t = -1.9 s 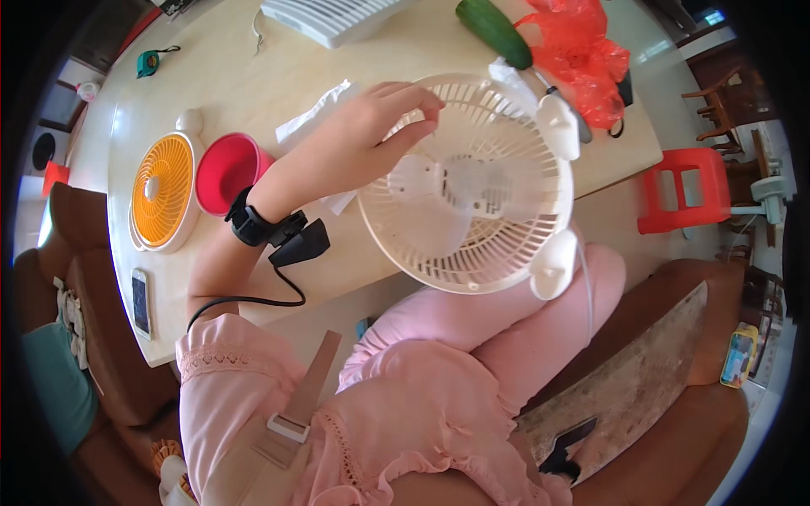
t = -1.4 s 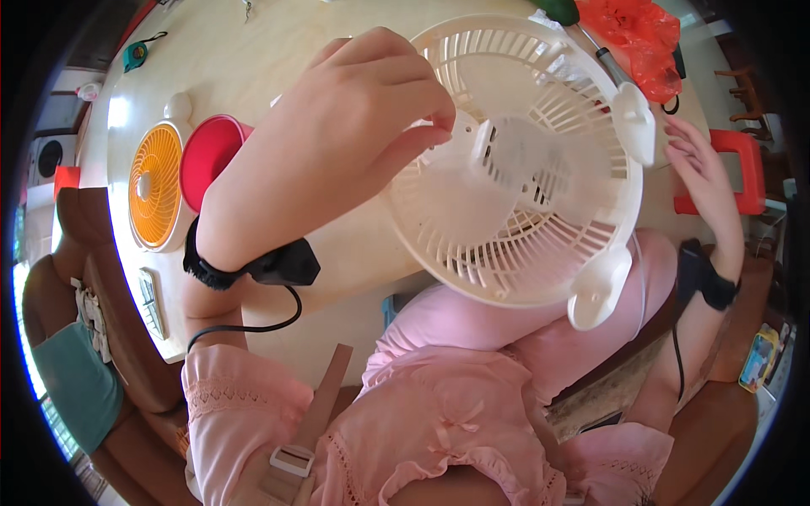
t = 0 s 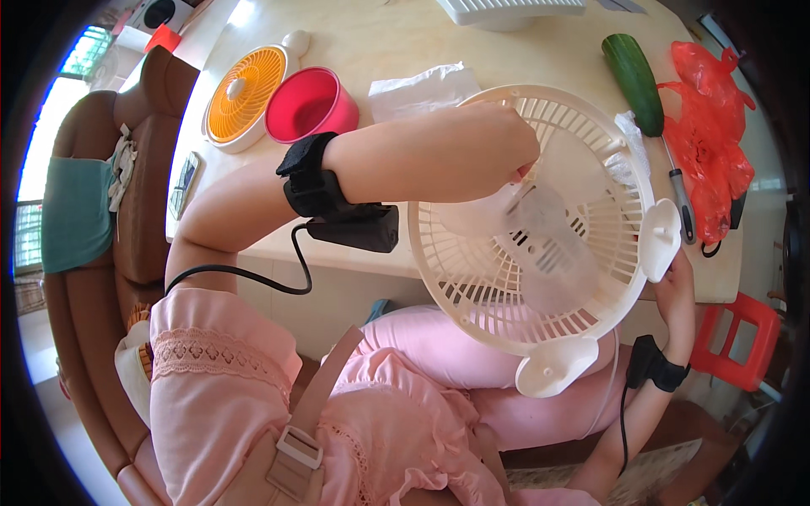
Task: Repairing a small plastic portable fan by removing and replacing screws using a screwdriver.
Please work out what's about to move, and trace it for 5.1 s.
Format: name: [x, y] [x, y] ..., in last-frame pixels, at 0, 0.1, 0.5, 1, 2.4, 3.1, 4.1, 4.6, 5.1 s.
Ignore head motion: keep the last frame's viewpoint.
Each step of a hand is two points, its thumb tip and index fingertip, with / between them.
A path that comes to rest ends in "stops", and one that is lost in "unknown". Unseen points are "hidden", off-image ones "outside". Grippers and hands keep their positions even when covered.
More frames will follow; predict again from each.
small white plastic fan: [532, 221] [536, 219] [534, 222] [531, 223] [503, 196] stops
screwdriver with red and purple handle: hidden hidden hidden hidden [609, 183] [571, 206] [571, 215] [582, 218] [582, 216]
small metal screw: hidden hidden hidden hidden [483, 171] [495, 188] [497, 194] [502, 199] [504, 200]
left hand: [515, 169]/[508, 169] [519, 165]/[514, 167] [526, 168]/[519, 167] [526, 172]/[520, 169] [434, 240]/[485, 109] [390, 284]/[483, 121] [418, 270]/[489, 151] [424, 267]/[489, 155] [430, 263]/[489, 159]
right hand: [649, 262]/[650, 233] [650, 263]/[651, 235] [655, 263]/[657, 237] [654, 262]/[655, 236] [643, 195]/[655, 164] [602, 230]/[599, 196] [605, 233]/[605, 195] [616, 235]/[622, 199] [615, 228]/[622, 193]

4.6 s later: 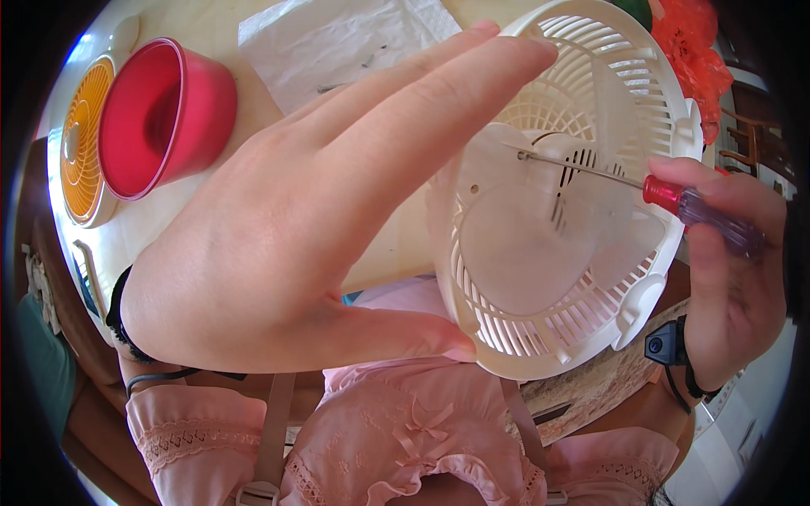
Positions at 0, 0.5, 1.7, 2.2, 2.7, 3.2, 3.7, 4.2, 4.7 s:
screwdriver with red and purple handle: [656, 190] [655, 185] [650, 185] [641, 185] [644, 186] [650, 194] [645, 198] [665, 173] [708, 159]
small metal screw: [523, 154] [525, 155] [522, 156] [520, 154] [522, 153] [521, 155] [521, 160] [515, 156] [537, 134]
left hand: [459, 313]/[530, 104] [466, 305]/[532, 113] [476, 289]/[529, 130] [478, 280]/[525, 137] [477, 274]/[522, 146] [477, 264]/[515, 156] [484, 260]/[522, 166] [491, 255]/[531, 170] [564, 154]/[603, 72]
right hand: [704, 226]/[713, 183] [701, 215]/[710, 171] [697, 219]/[709, 173] [687, 216]/[697, 174] [688, 229]/[694, 186] [692, 238]/[698, 192] [690, 233]/[690, 188] [720, 195]/[704, 147] [760, 164]/[730, 126]

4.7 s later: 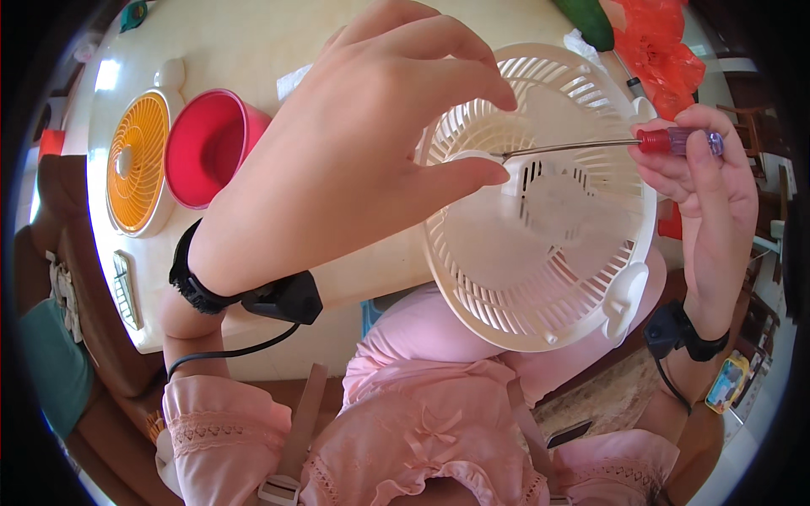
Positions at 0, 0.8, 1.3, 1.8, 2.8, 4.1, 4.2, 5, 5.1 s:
small white plastic fan: [540, 197] [540, 197] [540, 197] [533, 211] [532, 223] [557, 201] [551, 200] [548, 212] [546, 213]
screwdriver with red and purple handle: [648, 142] hidden hidden hidden hidden [680, 124] [690, 130] [583, 175] [576, 177]
small metal screw: [501, 156] [554, 174] [571, 196] hidden hidden hidden hidden hidden hidden
left hand: [496, 162]/[514, 100] [502, 179]/[521, 153] [533, 215]/[539, 191] [397, 245]/[433, 197] [383, 207]/[411, 177] [394, 229]/[420, 186] [392, 230]/[418, 188] [425, 236]/[434, 201] [423, 237]/[432, 202]
right hand: [695, 125]/[667, 105] [724, 204]/[705, 146] [600, 199]/[589, 174] [537, 161]/[521, 145] [522, 147]/[506, 128] [679, 97]/[637, 51] [711, 97]/[674, 52] [629, 169]/[613, 125] [625, 170]/[610, 126]

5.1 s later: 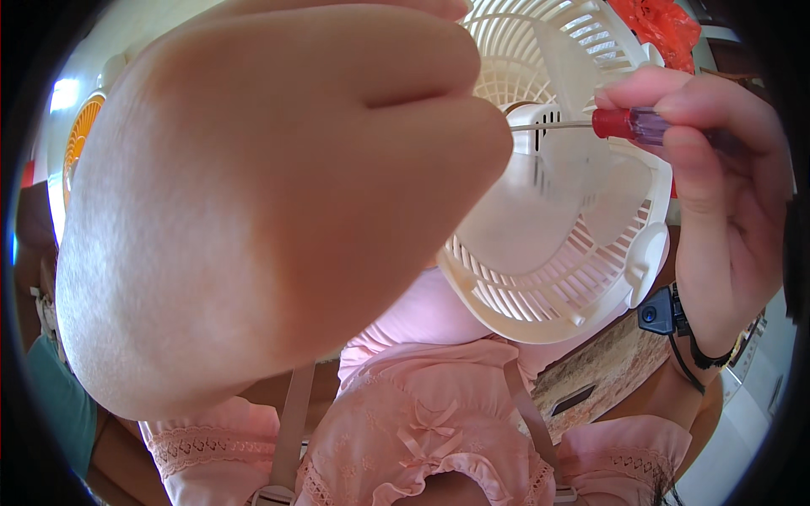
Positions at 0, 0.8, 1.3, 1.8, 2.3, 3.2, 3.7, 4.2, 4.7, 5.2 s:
small white plastic fan: [551, 171] [548, 172] [547, 172] [528, 171] [537, 169] [522, 145] [522, 134] [554, 133] [548, 151] [520, 143]
screwdriver with red and purple handle: [607, 123] [604, 115] [599, 123] [581, 126] [585, 128] [573, 114] [585, 115] [690, 134] [758, 267] [742, 295]
small metal screw: hidden hidden hidden hidden hidden [477, 122] [487, 120] [504, 111] hidden hidden
left hand: [399, 211]/[405, 163] [397, 223]/[396, 180] [399, 206]/[400, 156] [393, 206]/[391, 155] [393, 211]/[395, 160] [382, 250]/[381, 181] [382, 277]/[354, 199] [388, 260]/[386, 177] [449, 118]/[471, 104] [444, 78]/[459, 73]
right hand: [673, 119]/[649, 60] [664, 121]/[650, 65] [664, 136]/[648, 61] [661, 142]/[630, 38] [681, 157]/[659, 38] [665, 130]/[637, 24] [693, 118]/[667, 22] unknown

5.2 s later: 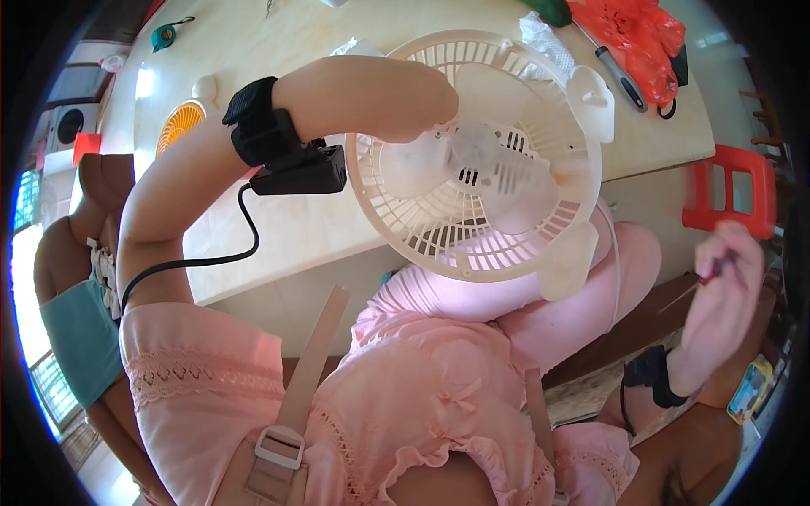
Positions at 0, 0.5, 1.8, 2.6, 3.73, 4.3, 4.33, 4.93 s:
small white plastic fan: [476, 157] [473, 157] [477, 160] [449, 155] [453, 138] [452, 150] [455, 151] [459, 151]
screwdriver with red and purple handle: [709, 276] [672, 207] [580, 85] [463, 94] [497, 80] [461, 110] [462, 111] [455, 120]
left hand: [417, 117]/[431, 112] [409, 211]/[429, 132] [402, 175]/[421, 136] [375, 189]/[403, 119] [430, 202]/[430, 123] [413, 253]/[412, 176] [410, 258]/[410, 181] [431, 258]/[424, 181]
right hand: [721, 264]/[718, 223] [525, 228]/[533, 142] [628, 56]/[601, 24] [501, 64]/[490, 50] [543, 55]/[537, 39] [508, 100]/[494, 72] [508, 103]/[494, 74] [497, 120]/[485, 89]

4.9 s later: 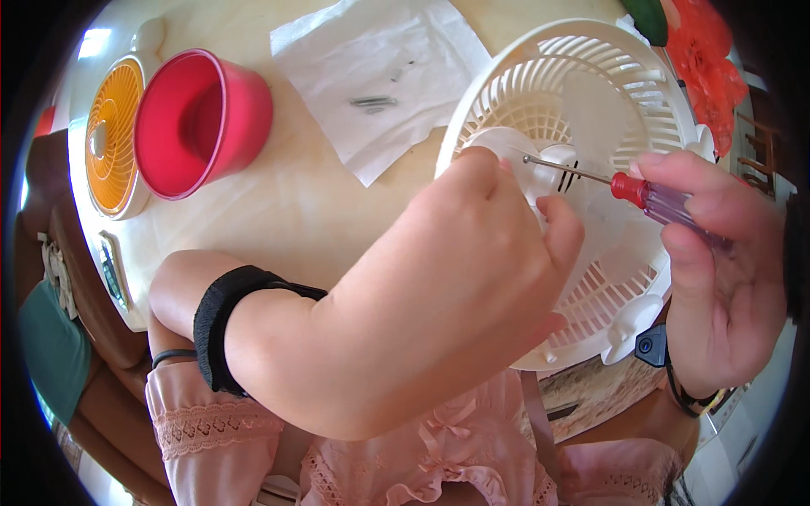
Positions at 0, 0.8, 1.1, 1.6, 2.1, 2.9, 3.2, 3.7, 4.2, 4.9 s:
left hand: [508, 326]/[519, 225] [481, 288]/[489, 246] [477, 309]/[489, 245] [477, 307]/[491, 244] [475, 306]/[488, 249] [487, 293]/[494, 245] [484, 287]/[493, 240] [482, 297]/[497, 241] [480, 299]/[496, 248] [477, 299]/[488, 255]
right hand: [686, 229]/[703, 195] [685, 238]/[704, 203] [692, 231]/[707, 200] [682, 218]/[690, 132] [699, 184]/[693, 89] [710, 219]/[710, 137] [706, 209]/[717, 125] [689, 233]/[674, 163] [681, 238]/[684, 162] [691, 236]/[693, 132]

